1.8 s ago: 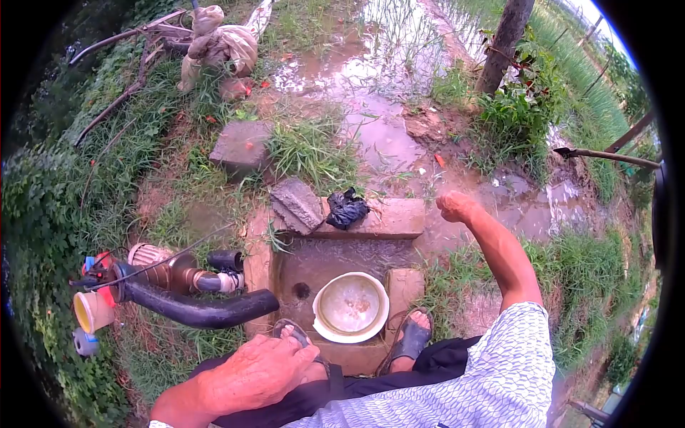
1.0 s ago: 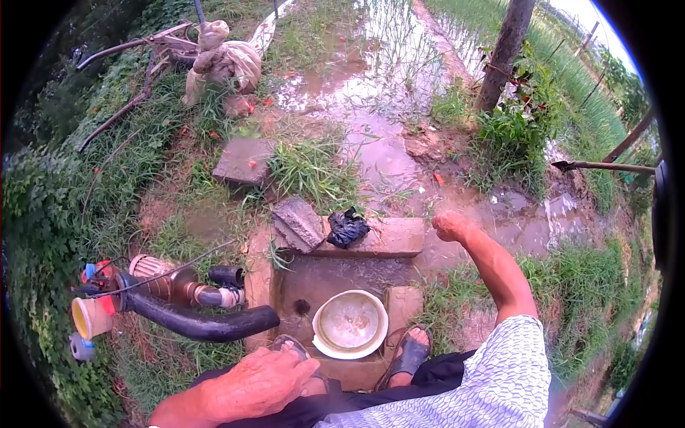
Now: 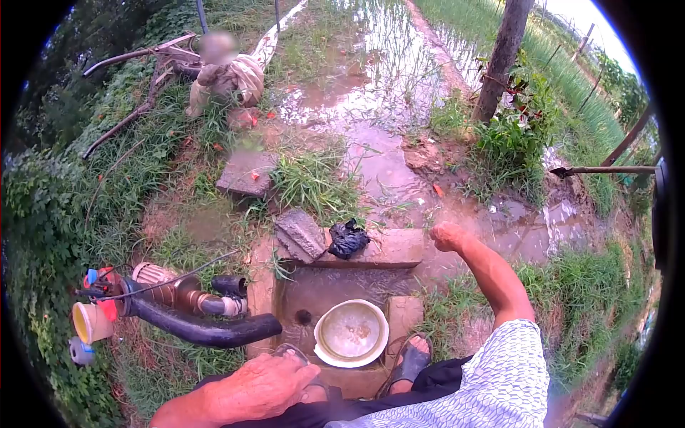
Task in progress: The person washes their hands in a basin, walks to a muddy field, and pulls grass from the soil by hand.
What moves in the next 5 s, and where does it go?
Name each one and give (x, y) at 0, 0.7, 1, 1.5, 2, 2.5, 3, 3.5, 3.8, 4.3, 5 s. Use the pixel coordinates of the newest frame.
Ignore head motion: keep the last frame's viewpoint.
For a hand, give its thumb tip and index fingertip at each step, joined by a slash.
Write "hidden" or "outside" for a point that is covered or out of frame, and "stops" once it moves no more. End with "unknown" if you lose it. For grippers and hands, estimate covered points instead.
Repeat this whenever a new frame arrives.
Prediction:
left hand: (303, 396)/(314, 369) (307, 397)/(319, 368) (307, 396)/(318, 368) (307, 397)/(319, 369) (304, 396)/(315, 371) (304, 396)/(315, 371) (315, 402)/(326, 372) (307, 397)/(327, 369) (309, 399)/(322, 370) (316, 396)/(329, 366) (307, 397)/(320, 367)

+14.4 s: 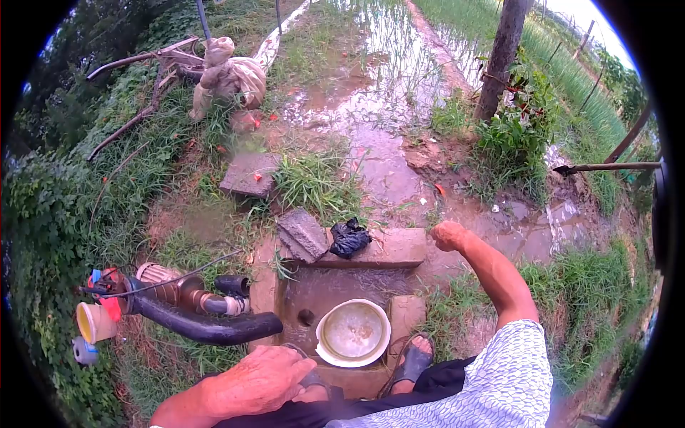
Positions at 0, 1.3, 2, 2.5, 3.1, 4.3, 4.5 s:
left hand: (299, 390)/(312, 366) (302, 388)/(313, 363) (294, 397)/(310, 369) (298, 392)/(293, 381) (251, 336)/(243, 321) (283, 331)/(279, 323) (275, 326)/(275, 314)
right hand: (440, 241)/(439, 239) (442, 238)/(442, 238) (436, 239)/(437, 236) (387, 235)/(388, 233) (320, 231)/(325, 217) (305, 234)/(310, 223) (305, 233)/(310, 223)

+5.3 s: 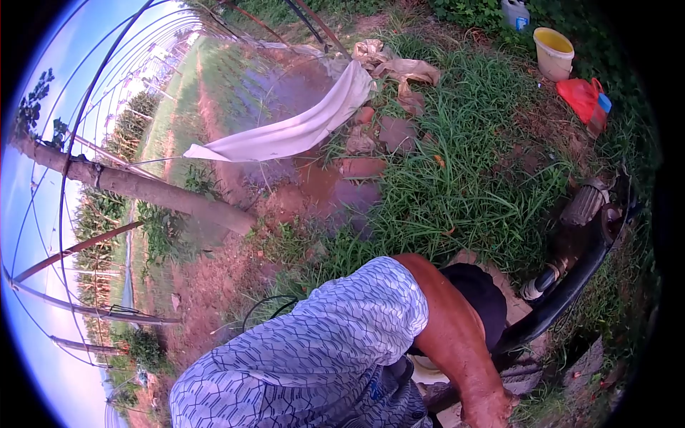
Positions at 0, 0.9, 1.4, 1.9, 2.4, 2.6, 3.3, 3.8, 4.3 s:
left hand: outside/(482, 426) outside outside (435, 416)/(444, 417) (437, 408)/(441, 416) (441, 407)/(442, 417) (433, 413)/outside (431, 413)/outside (427, 414)/outside
right hand: (515, 390)/(515, 393) (515, 391)/(514, 393) (507, 407)/(506, 409) outside outside outside outside stops

